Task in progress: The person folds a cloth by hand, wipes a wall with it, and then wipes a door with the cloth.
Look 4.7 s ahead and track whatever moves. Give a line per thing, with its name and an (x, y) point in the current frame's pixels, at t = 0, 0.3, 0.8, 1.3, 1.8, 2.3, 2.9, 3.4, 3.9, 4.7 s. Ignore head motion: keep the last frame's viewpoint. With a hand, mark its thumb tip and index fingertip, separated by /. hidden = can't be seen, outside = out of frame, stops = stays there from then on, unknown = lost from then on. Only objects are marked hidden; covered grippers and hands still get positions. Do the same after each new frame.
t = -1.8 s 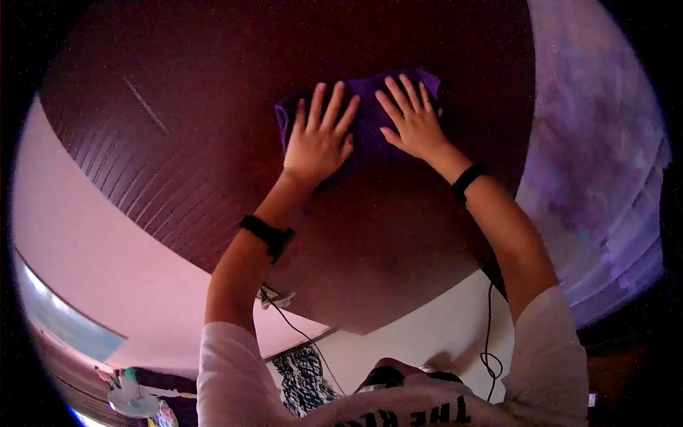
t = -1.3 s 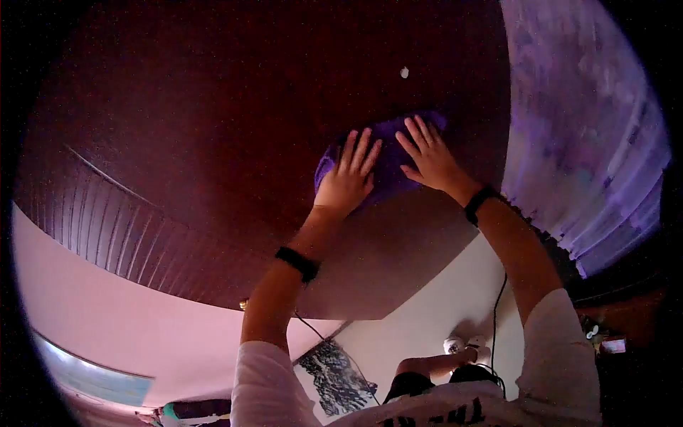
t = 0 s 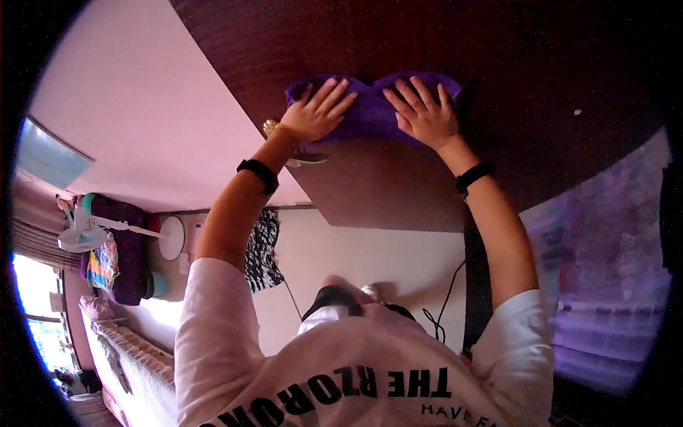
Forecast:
purple cloth: (371, 109) (369, 110) outside outside outside outside outside outside outside outside

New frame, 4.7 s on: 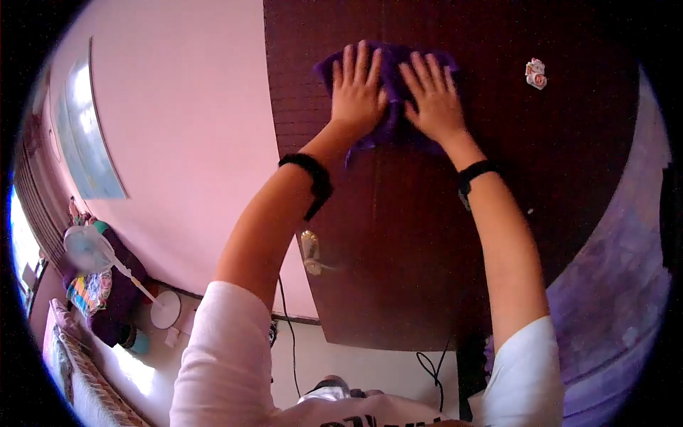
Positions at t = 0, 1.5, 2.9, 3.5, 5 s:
purple cloth: (392, 93) (379, 125) (438, 120) (426, 108) (372, 198)
left hand: (384, 87)/(378, 53) (368, 129)/(349, 101) (430, 119)/(458, 93) (419, 100)/(438, 75) (361, 208)/(352, 186)
right hand: (409, 103)/(405, 65) (382, 112)/(370, 85) (445, 121)/(466, 106) (431, 122)/(449, 102) (379, 200)/(366, 187)

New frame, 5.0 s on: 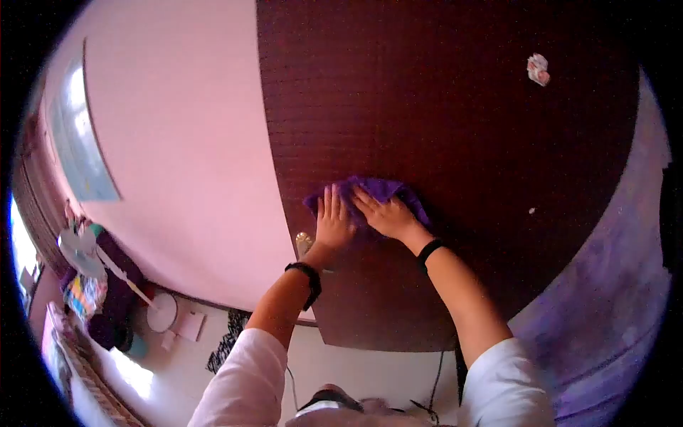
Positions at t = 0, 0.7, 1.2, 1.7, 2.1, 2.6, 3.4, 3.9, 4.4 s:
purple cloth: (363, 207) (430, 127) (464, 104) (491, 211) (461, 200) (361, 195) (409, 226) (448, 238) (492, 262)
left hand: (350, 217)/(341, 194) (424, 134)/(418, 97) (459, 106)/(454, 71) (483, 219)/(502, 199) (444, 208)/(458, 175) (349, 208)/(335, 177) (400, 241)/(387, 220) (441, 254)/(435, 236) (487, 266)/(495, 254)
right hand: (369, 209)/(355, 196) (445, 134)/(432, 106) (478, 94)/(478, 66) (498, 214)/(515, 202) (480, 206)/(485, 177) (386, 195)/(374, 171) (426, 231)/(421, 209) (456, 245)/(463, 224) (488, 270)/(500, 260)

